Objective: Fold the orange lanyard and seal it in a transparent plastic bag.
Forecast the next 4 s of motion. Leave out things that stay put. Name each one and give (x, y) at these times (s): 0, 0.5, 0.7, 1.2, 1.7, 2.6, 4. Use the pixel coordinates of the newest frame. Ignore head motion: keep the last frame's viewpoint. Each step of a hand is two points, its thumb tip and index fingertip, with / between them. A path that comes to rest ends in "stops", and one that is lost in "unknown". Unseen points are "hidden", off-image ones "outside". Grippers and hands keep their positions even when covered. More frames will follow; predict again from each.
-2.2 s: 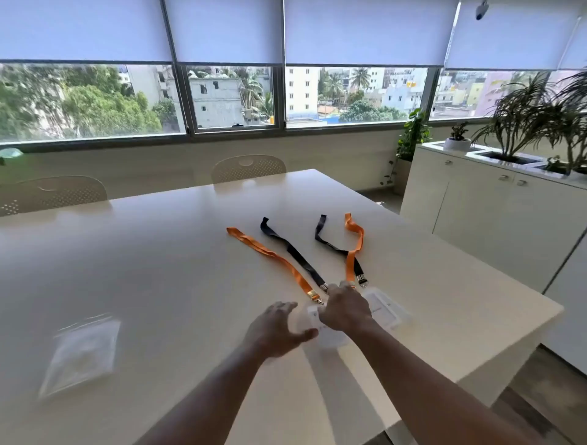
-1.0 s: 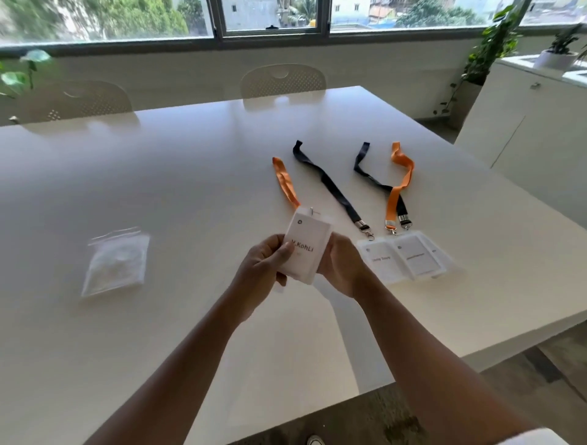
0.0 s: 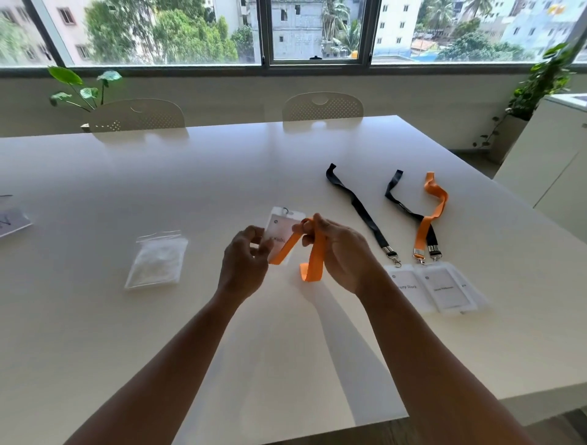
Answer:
badge with orange lanyard: (284, 236) (293, 259) (296, 257) (274, 222) (273, 225) (304, 244) (340, 254)
left hand: (269, 236)/(266, 233) (282, 256)/(283, 255) (283, 257)/(287, 253) (266, 228)/(269, 224) (262, 225)/(260, 228) (297, 245)/(292, 242) (335, 262)/(322, 257)
right hand: (315, 217)/(301, 230) (334, 203)/(316, 208) (320, 216)/(305, 224) (286, 257)/(283, 253) (288, 247)/(282, 258) (304, 237)/(313, 224) (339, 256)/(343, 243)

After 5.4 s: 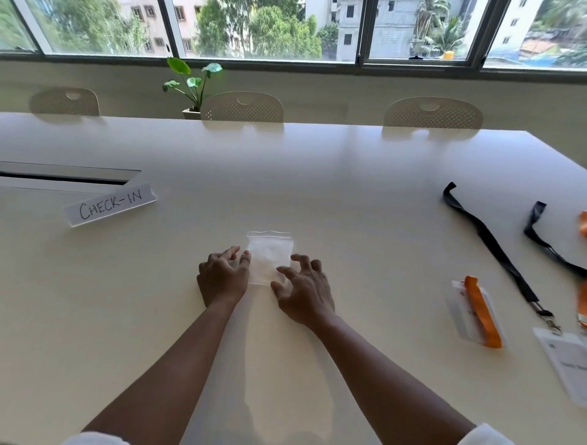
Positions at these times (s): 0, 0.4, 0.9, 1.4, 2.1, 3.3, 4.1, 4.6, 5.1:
transparent zip bag: (269, 257) (269, 257) (274, 268) (333, 259) (363, 262) (353, 265) (359, 264) (361, 268) (357, 261)
left hand: (244, 251)/(235, 248) (249, 251)/(247, 250) (251, 253)/(255, 250) (337, 253)/(323, 251) (377, 280)/(375, 274) (379, 290)/(378, 286) (384, 288)/(378, 286) (387, 295)/(381, 293) (376, 284)/(367, 290)
right hand: (274, 282)/(279, 266) (275, 284)/(281, 272) (292, 265)/(311, 245) (363, 270)/(358, 266) (373, 294)/(375, 283) (378, 284)/(386, 279) (389, 289)/(399, 287) (391, 285)/(387, 288) (384, 291)/(379, 285)

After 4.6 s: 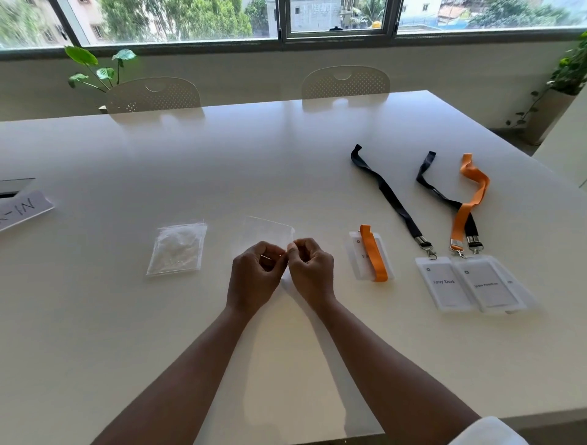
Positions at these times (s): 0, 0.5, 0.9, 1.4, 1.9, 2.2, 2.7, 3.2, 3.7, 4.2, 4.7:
badge with orange lanyard: (371, 254) (371, 254) (371, 254) (371, 254) (371, 254) (369, 257) (365, 262) (342, 254) (327, 248) (316, 261) (312, 263)
transparent zip bag: (268, 236) (263, 230) (269, 228) (279, 241) (290, 257) (294, 256) (300, 264) (300, 262) (302, 258) (315, 274) (313, 266)
left hand: (288, 255)/(283, 255) (276, 247)/(269, 254) (282, 246)/(274, 253) (297, 266)/(283, 219) (303, 282)/(302, 226) (304, 279)/(300, 228) (313, 289)/(305, 238) (318, 282)/(299, 235) (326, 276)/(304, 233) (330, 243)/(315, 237) (306, 222)/(310, 229)
right hand: (292, 246)/(287, 249) (288, 253)/(282, 248) (284, 253)/(283, 226) (284, 260)/(294, 223) (289, 274)/(290, 239) (338, 227)/(331, 220) (355, 244)/(355, 223) (352, 232)/(358, 227) (346, 231)/(349, 225) (328, 236)/(338, 233) (322, 235)/(330, 233)

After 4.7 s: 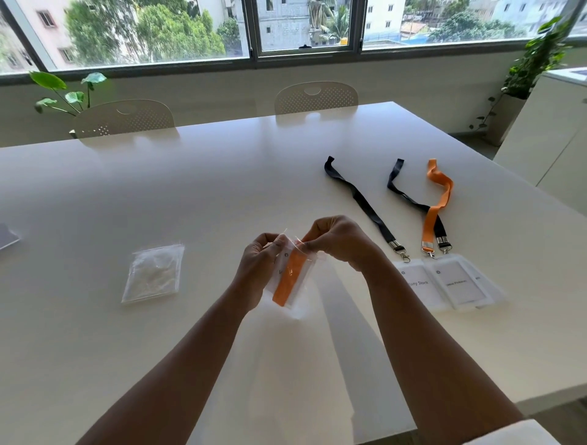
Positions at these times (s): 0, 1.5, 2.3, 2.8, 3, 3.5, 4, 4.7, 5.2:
badge with orange lanyard: (290, 276) (292, 262) (295, 266) (296, 273) stops
transparent zip bag: (291, 279) (293, 265) (296, 268) (296, 274) stops
left hand: (281, 236)/(286, 243) (269, 237)/(272, 240) (281, 238)/(282, 244) (282, 243)/(282, 253) (279, 242)/(280, 250) (277, 244)/(279, 250) (279, 243)/(281, 249) (281, 242)/(282, 247) (272, 243)/(275, 247)
right hand: (297, 248)/(305, 245) (307, 228)/(319, 216) (300, 235)/(310, 226) (307, 244)/(319, 237) (302, 243)/(317, 236) (308, 242)/(313, 234) (312, 241)/(317, 231) (298, 244)/(311, 230) (302, 243)/(313, 233)

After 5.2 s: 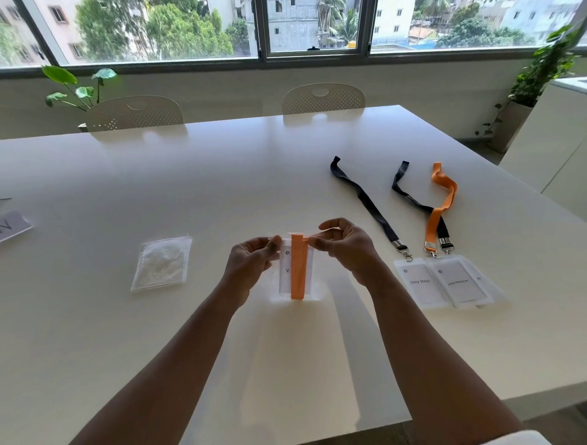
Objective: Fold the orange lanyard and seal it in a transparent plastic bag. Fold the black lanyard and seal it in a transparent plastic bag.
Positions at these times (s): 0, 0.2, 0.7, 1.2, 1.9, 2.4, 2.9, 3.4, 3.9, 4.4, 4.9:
badge with orange lanyard: (297, 267) (285, 267) (188, 294) (122, 336) (117, 344) stops
transparent zip bag: (297, 269) (285, 269) (188, 295) (122, 337) (118, 346) stops
badge with black lanyard: (421, 283) (421, 283) (421, 283) (421, 283) (421, 283) (421, 283) (421, 283) (417, 289) (389, 259) (340, 219) (264, 175)
left hand: (279, 237)/(281, 241) (264, 236)/(271, 239) (164, 257)/(173, 262) (93, 302)/(103, 312) (92, 300)/(88, 304) (219, 254)/(220, 252) (371, 273)/(354, 248) (423, 300)/(393, 253) (382, 268)/(367, 245) (325, 225)/(327, 215) (253, 184)/(249, 178)
right hand: (308, 238)/(319, 229) (300, 237)/(307, 233) (211, 261)/(211, 261) (149, 300)/(152, 296) (150, 303)/(161, 297) (249, 257)/(251, 254) (377, 255)/(385, 245) (406, 256)/(410, 245) (382, 225)/(380, 224) (369, 190)/(324, 208) (291, 237)/(287, 253)

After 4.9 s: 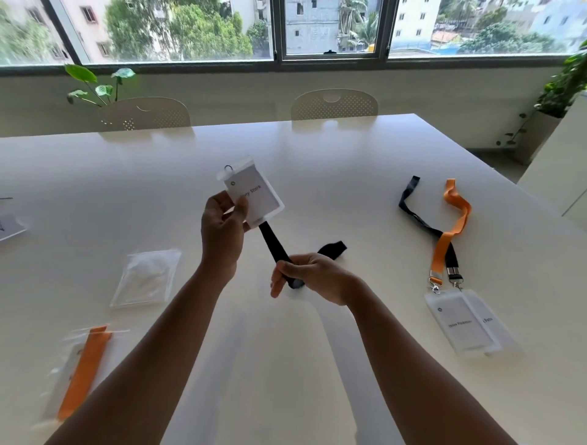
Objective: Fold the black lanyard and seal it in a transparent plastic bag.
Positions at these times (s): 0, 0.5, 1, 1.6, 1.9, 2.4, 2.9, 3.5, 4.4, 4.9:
badge with black lanyard: (251, 194) (256, 210) (284, 242) (284, 236) (273, 214) (266, 206) (297, 231) (342, 255) (352, 264) (353, 270)
left hand: (241, 201)/(238, 194) (245, 214)/(240, 203) (272, 236)/(275, 232) (277, 236)/(277, 226) (265, 221)/(265, 208) (258, 211)/(252, 201) (289, 231)/(284, 221) (339, 263)/(332, 254) (340, 259)/(326, 262) (252, 255)/(260, 259)
right hand: (278, 262)/(272, 280) (287, 225)/(277, 241) (318, 189)/(303, 192) (302, 232)/(287, 233) (288, 245)/(277, 238) (280, 251)/(283, 246) (300, 236)/(307, 232) (343, 260)/(339, 253) (353, 264)/(353, 257) (278, 253)/(277, 256)

